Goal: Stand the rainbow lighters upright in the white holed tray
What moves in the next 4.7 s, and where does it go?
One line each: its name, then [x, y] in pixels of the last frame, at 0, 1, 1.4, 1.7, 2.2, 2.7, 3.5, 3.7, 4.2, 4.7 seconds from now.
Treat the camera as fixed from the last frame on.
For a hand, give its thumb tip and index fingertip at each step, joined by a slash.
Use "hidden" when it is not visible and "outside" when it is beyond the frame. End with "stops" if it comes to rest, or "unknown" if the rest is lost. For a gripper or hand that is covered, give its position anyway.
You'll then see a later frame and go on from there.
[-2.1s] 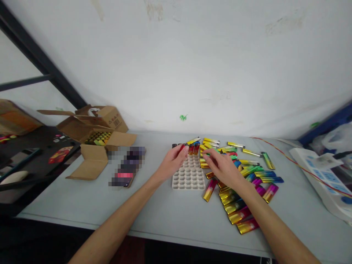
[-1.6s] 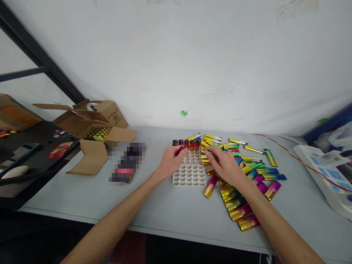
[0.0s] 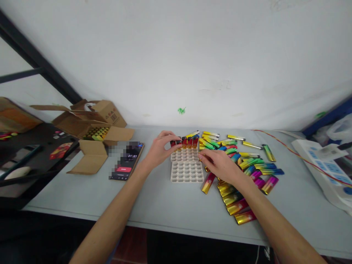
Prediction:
red and gold lighter: hidden hidden hidden hidden hidden hidden hidden hidden [234, 144] [225, 132]
left hand: [181, 145]/[181, 140] [179, 144]/[182, 137] [180, 145]/[181, 134] [183, 147]/[181, 136] [182, 145]/[179, 134] [184, 150]/[178, 134] [183, 150]/[175, 128] [183, 150]/[175, 129] [183, 150]/[177, 130] [173, 138]/[172, 126]
right hand: [200, 156]/[199, 161] [196, 160]/[195, 160] [199, 157]/[197, 157] [206, 152]/[203, 154] [222, 140]/[219, 142] [235, 206]/[232, 181] [238, 148]/[233, 145] [231, 146]/[226, 147] [236, 146]/[235, 145] [232, 132]/[233, 126]

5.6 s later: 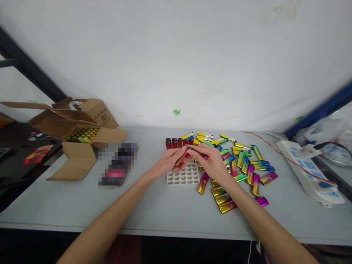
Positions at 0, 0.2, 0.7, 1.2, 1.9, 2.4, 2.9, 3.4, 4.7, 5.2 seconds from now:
red and gold lighter: [182, 157] [179, 151] [179, 148] [172, 151] [172, 151] [160, 137] [175, 143] [180, 144] stops
left hand: [188, 147]/[190, 161] [183, 142]/[184, 156] [187, 146]/[183, 150] [181, 148]/[172, 156] [182, 147]/[173, 156] [165, 134]/[167, 136] [179, 144]/[178, 139] [180, 145]/[181, 142] [180, 145]/[180, 137] [180, 144]/[179, 136]
right hand: [189, 152]/[184, 146] [201, 143]/[192, 142] [199, 148]/[194, 148] [193, 154]/[194, 160] [194, 153]/[196, 161] [194, 153]/[196, 162] [197, 151]/[199, 159] [205, 144]/[205, 152] [230, 158]/[227, 155] [231, 155]/[230, 152]

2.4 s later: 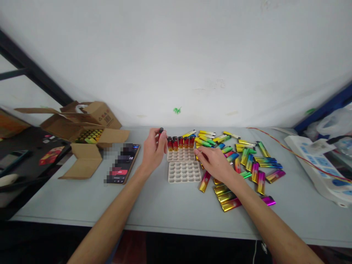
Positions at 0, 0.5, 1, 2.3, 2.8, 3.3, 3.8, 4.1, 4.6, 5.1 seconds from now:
red and gold lighter: [159, 136] [175, 142] [180, 143] stops
red and gold lighter: hidden hidden hidden [226, 154] [229, 152] [197, 142] [188, 149] [181, 146] [174, 149] [178, 145]
left hand: [165, 133]/[167, 134] [179, 142]/[178, 137] [181, 143]/[181, 140] [181, 143]/[181, 136] [180, 142]/[179, 134] [178, 142]/[186, 144] [191, 153]/[191, 153] [188, 146]/[189, 148] [177, 140]/[173, 154] [181, 138]/[181, 148]
right hand: [195, 151]/[198, 160] [197, 149]/[200, 157] [205, 142]/[206, 150] [233, 155]/[230, 152] [234, 153]/[232, 149] [204, 139]/[198, 130] [204, 146]/[200, 137] [207, 153]/[201, 149] [208, 152]/[202, 149] [207, 152]/[203, 151]

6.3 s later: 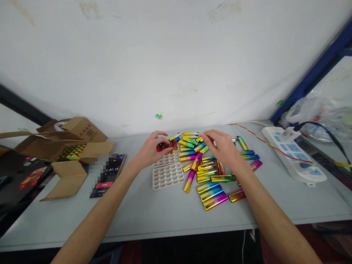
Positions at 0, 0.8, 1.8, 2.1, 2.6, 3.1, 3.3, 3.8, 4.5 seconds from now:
red and gold lighter: [221, 168] [220, 166] [175, 155] [173, 156] [172, 160] [158, 156] [157, 157] [157, 155] [167, 144]
left hand: [171, 147]/[170, 146] [152, 146]/[152, 141] [174, 156]/[175, 153] [171, 157]/[168, 157] [176, 164]/[175, 168] [161, 147]/[160, 163] [162, 149]/[159, 163] [160, 145]/[161, 161] [176, 145]/[177, 142]
right hand: [203, 136]/[200, 140] [218, 169]/[229, 171] [181, 160]/[173, 153] [180, 156]/[183, 150] [180, 152]/[179, 152] [187, 148]/[186, 151] stops

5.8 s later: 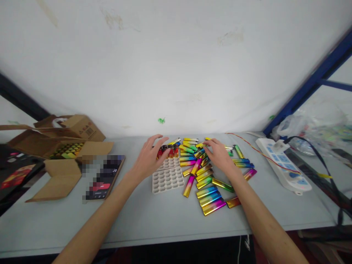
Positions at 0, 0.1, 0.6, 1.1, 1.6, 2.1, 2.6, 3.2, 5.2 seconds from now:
yellow and silver lighter: [191, 140] [191, 140] [192, 140] [177, 156] [168, 168] [160, 163] [158, 161] [149, 155] [155, 156]
left hand: [168, 151]/[169, 140] [159, 150]/[160, 141] [153, 151]/[154, 143] [168, 159]/[169, 158] [175, 164]/[175, 172] [164, 151]/[160, 170] [163, 152]/[157, 168] [150, 146]/[155, 150] unknown
right hand: [205, 147]/[202, 145] [201, 144]/[199, 142] [196, 142]/[196, 142] [182, 153]/[183, 148] [175, 159]/[171, 155] [187, 150]/[185, 153] [187, 151]/[186, 153] [187, 153]/[185, 154] [179, 140]/[176, 138]

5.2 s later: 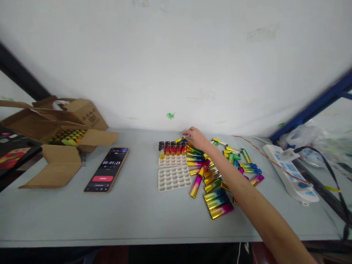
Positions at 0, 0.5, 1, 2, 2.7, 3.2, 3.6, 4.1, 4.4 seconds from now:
yellow and silver lighter: [181, 139] [179, 138] [195, 136] [188, 157] [178, 158] [168, 157] [167, 157] [162, 149] [165, 149]
right hand: [186, 137]/[182, 135] [184, 140]/[185, 139] [199, 138]/[200, 135] [194, 158]/[193, 151] [200, 137]/[194, 134] [214, 148]/[210, 144] [210, 155]/[206, 151] stops

